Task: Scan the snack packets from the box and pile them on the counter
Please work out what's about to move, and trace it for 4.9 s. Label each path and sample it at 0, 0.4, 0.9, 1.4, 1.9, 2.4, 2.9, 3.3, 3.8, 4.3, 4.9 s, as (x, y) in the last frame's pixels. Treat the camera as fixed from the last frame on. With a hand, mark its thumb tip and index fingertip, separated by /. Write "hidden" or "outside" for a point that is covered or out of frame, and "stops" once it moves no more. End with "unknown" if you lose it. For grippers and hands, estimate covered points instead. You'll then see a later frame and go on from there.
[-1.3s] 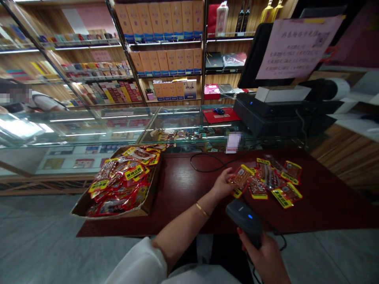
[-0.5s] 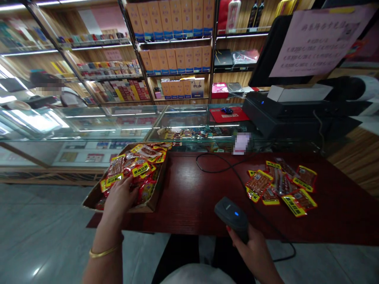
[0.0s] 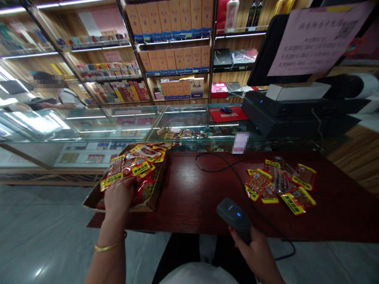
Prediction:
black barcode scanner: (235, 218) (239, 217) (238, 218) (240, 220) (233, 227) (230, 223) (228, 220) (216, 215) (228, 221) (227, 219) (236, 211)
long yellow-ended snack packet: hidden (126, 176) (116, 171) (186, 189) (189, 190) (194, 187) (193, 184) (194, 186) (194, 185) (194, 185) (226, 177)
left hand: (132, 183)/(136, 180) (124, 181)/(124, 178) (115, 178)/(115, 174) (191, 189)/(196, 187) (190, 196)/(189, 186) (189, 190)/(187, 183) (186, 186)/(187, 180) (187, 187)/(189, 182) (187, 187)/(189, 181) (187, 187)/(189, 181) (220, 176)/(219, 171)
right hand: (232, 227)/(231, 228) (235, 227)/(238, 235) (233, 228)/(235, 231) (235, 232)/(237, 236) (233, 238)/(229, 229) (228, 234)/(228, 237) (225, 230)/(225, 232) (214, 227)/(214, 225) (225, 233)/(225, 234) (225, 231)/(225, 231) (233, 220)/(231, 227)

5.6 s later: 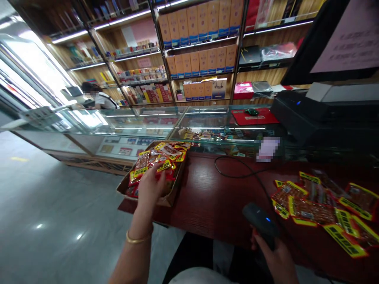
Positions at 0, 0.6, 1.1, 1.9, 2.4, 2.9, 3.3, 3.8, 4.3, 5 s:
black barcode scanner: (261, 222) (260, 221) (261, 220) (261, 221) (258, 219) (239, 230) (244, 229) (240, 229) (254, 225) (253, 224)
small red snack packet: hidden (165, 168) (216, 191) (212, 189) (208, 185) (206, 185) (203, 183) (205, 183) (228, 185) (275, 192)
left hand: (167, 172)/(167, 164) (161, 178)/(160, 173) (208, 197)/(211, 188) (204, 193)/(207, 189) (208, 189)/(206, 182) (205, 188)/(207, 182) (203, 188)/(202, 178) (205, 187)/(205, 180) (230, 189)/(231, 182) (160, 180)/(158, 169)
right hand: (255, 232)/(253, 234) (254, 231)/(253, 234) (254, 229)/(252, 231) (254, 230)/(251, 230) (251, 228)/(250, 233) (234, 240)/(235, 247) (236, 239)/(238, 249) (235, 240)/(236, 247) (247, 235)/(245, 240) (245, 233)/(242, 235)

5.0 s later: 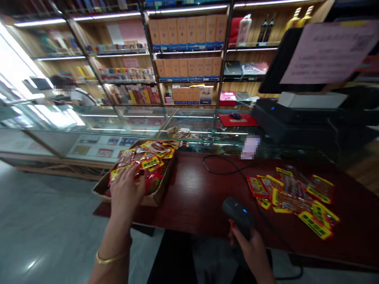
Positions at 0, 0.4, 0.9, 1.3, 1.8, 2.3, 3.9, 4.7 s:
black barcode scanner: (239, 215) (239, 214) (236, 214) (236, 214) (234, 212) (235, 214) (241, 223) (246, 218)
small red snack packet: hidden hidden (137, 168) (237, 165) (249, 155) (198, 191) (198, 185) (215, 186)
left hand: (146, 176)/(143, 166) (147, 184)/(144, 178) (141, 175)/(141, 169) (233, 164)/(236, 162) (247, 153)/(249, 151) (198, 185)/(199, 183) (197, 187)/(196, 182) (215, 186)/(213, 180)
right hand: (232, 224)/(229, 228) (231, 226)/(229, 229) (231, 222)/(228, 225) (231, 222)/(228, 227) (229, 219)/(227, 228) (230, 220)/(227, 225) (236, 233)/(238, 241) (238, 225)/(236, 230)

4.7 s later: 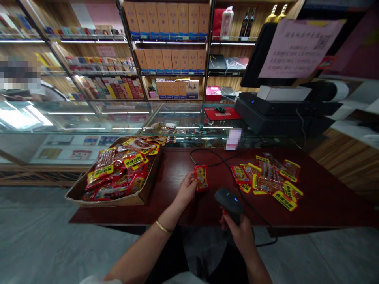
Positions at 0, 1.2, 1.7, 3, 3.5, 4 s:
black barcode scanner: (229, 204) (229, 203) (229, 203) (227, 203) (216, 207) (218, 210)
small red snack packet: (201, 178) (242, 172) stops
yellow-labelled brown snack packet: hidden (132, 163) (124, 161) (192, 186) (190, 185) (189, 182)
left hand: (201, 178)/(200, 173) (130, 167)/(130, 158) (124, 167)/(119, 165) (185, 187)/(185, 177) (184, 183)/(184, 180) (180, 183)/(183, 179)
right hand: (223, 211)/(221, 216) (222, 213)/(222, 214) (222, 212)/(221, 214) (221, 212)/(220, 213) (210, 217)/(213, 223) (212, 220)/(216, 231)

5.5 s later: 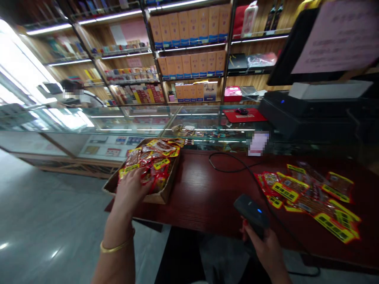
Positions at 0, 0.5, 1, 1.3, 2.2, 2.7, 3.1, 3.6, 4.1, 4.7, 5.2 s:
black barcode scanner: (252, 214) (253, 213) (251, 212) (247, 212) (249, 216) (254, 215) (256, 216) (256, 215) (256, 216) (254, 212) (245, 219)
small red snack packet: hidden (153, 178) (205, 182) (209, 181) (213, 182) (278, 175) (285, 177) stops
small clear snack packet: hidden hidden hidden hidden hidden hidden hidden (141, 171) (150, 175) (204, 190) (207, 193)
left hand: (152, 179)/(148, 169) (156, 180)/(153, 181) (206, 180)/(205, 173) (211, 186)/(210, 177) (217, 183)/(216, 176) (271, 178)/(270, 173) (155, 173)/(154, 168) (153, 172)/(150, 176) (144, 174)/(145, 181) (202, 193)/(196, 183) (200, 198)/(200, 181)
right hand: (244, 223)/(242, 228) (244, 223)/(242, 229) (243, 221)/(241, 223) (240, 221)/(240, 226) (245, 225)/(245, 234) (249, 224)/(247, 231) (249, 230)/(247, 232) (246, 227)/(247, 231) (247, 227)/(247, 232) (246, 221)/(245, 223) (239, 230)/(242, 238)

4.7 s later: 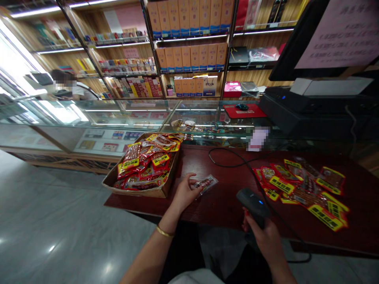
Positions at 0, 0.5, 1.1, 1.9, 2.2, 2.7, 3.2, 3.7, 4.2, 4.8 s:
black barcode scanner: (253, 205) (245, 212) (249, 213) (247, 212) (263, 226) (262, 205) (275, 216) (276, 215) (265, 213) (265, 210)
small clear snack packet: (204, 185) (207, 187) (208, 187) (209, 186) (208, 186) (242, 170) (291, 173) hidden hidden hidden
yellow-labelled brown snack packet: (160, 160) (160, 160) (160, 160) (160, 160) (160, 160) (160, 160) (160, 160) (160, 160) (160, 160) (150, 153)
pile of red and yellow snack packets: (305, 188) (305, 188) (305, 188) (305, 188) (305, 188) (305, 188) (318, 183) (338, 186) (296, 175) (296, 175)
left hand: (202, 188)/(196, 178) (201, 192)/(201, 176) (202, 191)/(201, 177) (201, 191)/(202, 178) (202, 190)/(202, 177) (241, 174)/(242, 168) (285, 195)/(288, 168) (300, 189)/(304, 160) (163, 165)/(165, 160) (146, 158)/(149, 156)
right hand: (245, 214)/(244, 216) (239, 222)/(242, 230) (244, 222)/(246, 230) (245, 221)/(244, 224) (258, 238)/(262, 250) (256, 212)/(253, 220) (266, 221)/(260, 225) (269, 219)/(262, 220) (255, 225)/(254, 226) (254, 219)/(254, 222)

